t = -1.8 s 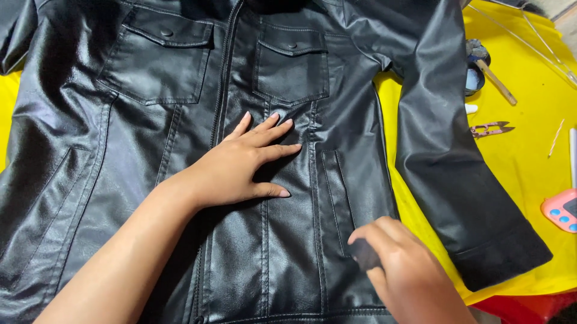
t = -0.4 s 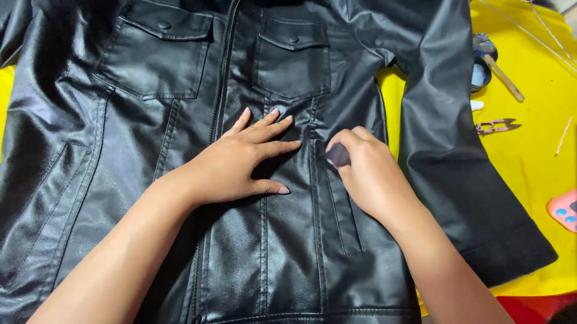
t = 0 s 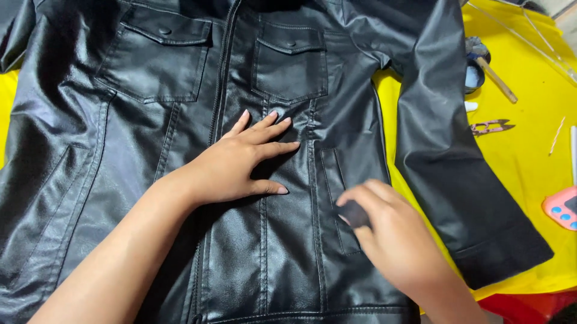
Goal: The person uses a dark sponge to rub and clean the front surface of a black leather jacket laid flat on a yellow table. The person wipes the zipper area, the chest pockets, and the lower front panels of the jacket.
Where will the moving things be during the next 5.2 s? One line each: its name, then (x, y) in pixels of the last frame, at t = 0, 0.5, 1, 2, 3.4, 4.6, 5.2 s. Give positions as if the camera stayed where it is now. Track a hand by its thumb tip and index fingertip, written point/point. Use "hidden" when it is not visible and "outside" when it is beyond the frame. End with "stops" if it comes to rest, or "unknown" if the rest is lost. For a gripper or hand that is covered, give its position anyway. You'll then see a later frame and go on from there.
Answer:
dark sponge: (353, 214) (359, 248) (366, 205) (266, 250) hidden (268, 91) (275, 78)
left hand: (283, 194)/(299, 142) (282, 194)/(298, 143) (277, 152)/(282, 120) (224, 103)/(212, 74) (238, 62)/(239, 59) (244, 65)/(250, 60) (243, 63)/(249, 61)
right hand: (363, 226)/(342, 207) (358, 251)/(347, 243) (347, 222)/(352, 181) (270, 285)/(253, 237) unknown

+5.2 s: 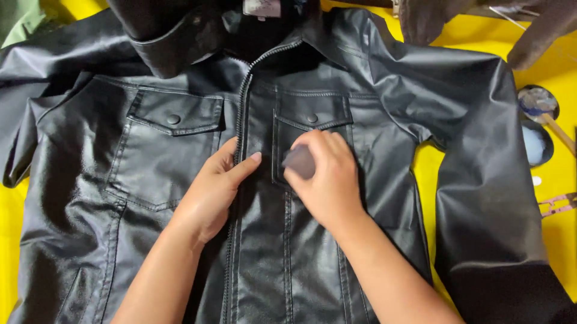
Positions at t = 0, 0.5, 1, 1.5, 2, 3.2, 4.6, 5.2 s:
dark sponge: (300, 162) (295, 165) (295, 166) (286, 172) (286, 175) (298, 161) (285, 178) (286, 173)

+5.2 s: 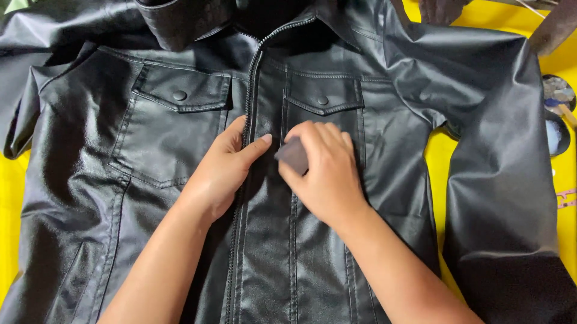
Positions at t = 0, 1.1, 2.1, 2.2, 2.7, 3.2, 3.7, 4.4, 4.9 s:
dark sponge: (293, 156) (300, 143) (290, 98) (294, 100) (363, 115) (363, 89) (331, 82) (316, 79) (316, 78)
black leather jacket: (242, 191) (242, 191) (247, 191) (246, 193) (246, 192) (247, 191) (254, 189) (248, 190) (244, 192)
left hand: (274, 135)/(274, 120) (275, 135)/(276, 120) (267, 132)/(273, 115) (265, 132)/(272, 115) (265, 133)/(274, 115) (264, 136)/(270, 115) stops
right hand: (284, 160)/(293, 140) (287, 144)/(303, 129) (285, 108)/(296, 85) (291, 112)/(301, 89) (348, 119)/(369, 103) (348, 86)/(372, 77) (318, 87)/(338, 72) (305, 88)/(319, 72) (307, 85)/(321, 69)

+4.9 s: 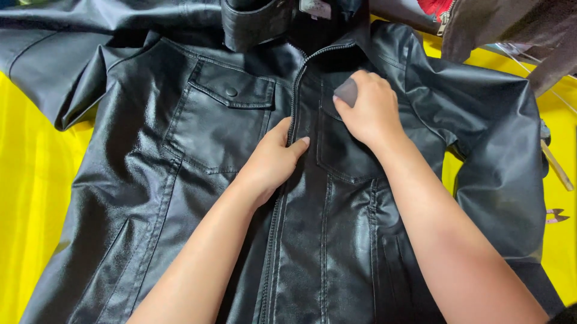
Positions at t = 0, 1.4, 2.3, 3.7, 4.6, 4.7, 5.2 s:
dark sponge: (346, 93) (360, 94) (354, 94) (342, 183) (340, 169) (355, 177) (379, 163)
left hand: (313, 138)/(311, 120) (310, 137)/(320, 130) (317, 138)/(317, 122) (315, 139)/(320, 127) (323, 152)/(320, 126) stops
right hand: (338, 97)/(352, 85) (352, 97)/(364, 82) (345, 98)/(348, 88) (339, 188)/(334, 172) (335, 180)/(332, 162) (347, 187)/(345, 171) (358, 174)/(364, 163)

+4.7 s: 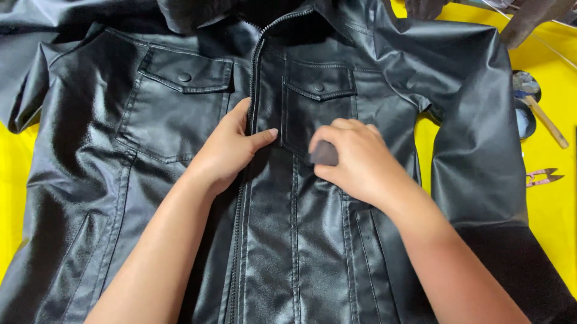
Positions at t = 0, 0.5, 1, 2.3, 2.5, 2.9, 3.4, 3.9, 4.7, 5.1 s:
dark sponge: (324, 154) (348, 137) (345, 143) (381, 113) (356, 135) (335, 111) (334, 117) (338, 79) (335, 77) (303, 78)
left hand: (286, 132)/(281, 105) (285, 131)/(282, 101) (284, 131)/(281, 102) (257, 111)/(252, 63) (304, 154)/(286, 102) (303, 157)/(285, 103) (302, 158)/(285, 104) (303, 157)/(285, 104) (309, 136)/(296, 72) (306, 140)/(289, 62)
right hand: (317, 166)/(314, 149) (327, 151)/(333, 139) (325, 156)/(331, 144) (366, 124)/(374, 100) (350, 142)/(348, 125) (325, 127)/(320, 114) (326, 130)/(323, 120) (327, 90)/(345, 65) (324, 93)/(331, 65) (298, 90)/(290, 77)

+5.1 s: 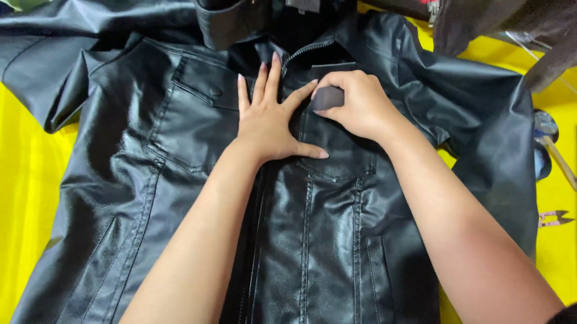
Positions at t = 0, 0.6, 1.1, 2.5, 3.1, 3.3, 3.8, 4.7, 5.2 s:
dark sponge: (327, 99) (345, 121) (350, 113) (318, 108) (322, 133) (355, 128) (381, 139) (367, 103) (320, 88)
left hand: (324, 158)/(315, 81) (322, 164)/(314, 80) (321, 165)/(313, 80) (321, 165)/(312, 80) (320, 164)/(312, 80) (321, 164)/(312, 80) (321, 164)/(313, 81) (321, 164)/(312, 80) (321, 162)/(305, 69)
right hand: (321, 109)/(314, 96) (345, 127)/(337, 106) (339, 126)/(341, 108) (315, 116)/(314, 97) (323, 145)/(313, 127) (358, 141)/(350, 122) (371, 156)/(364, 138) (356, 114)/(363, 96) (313, 94)/(328, 77)

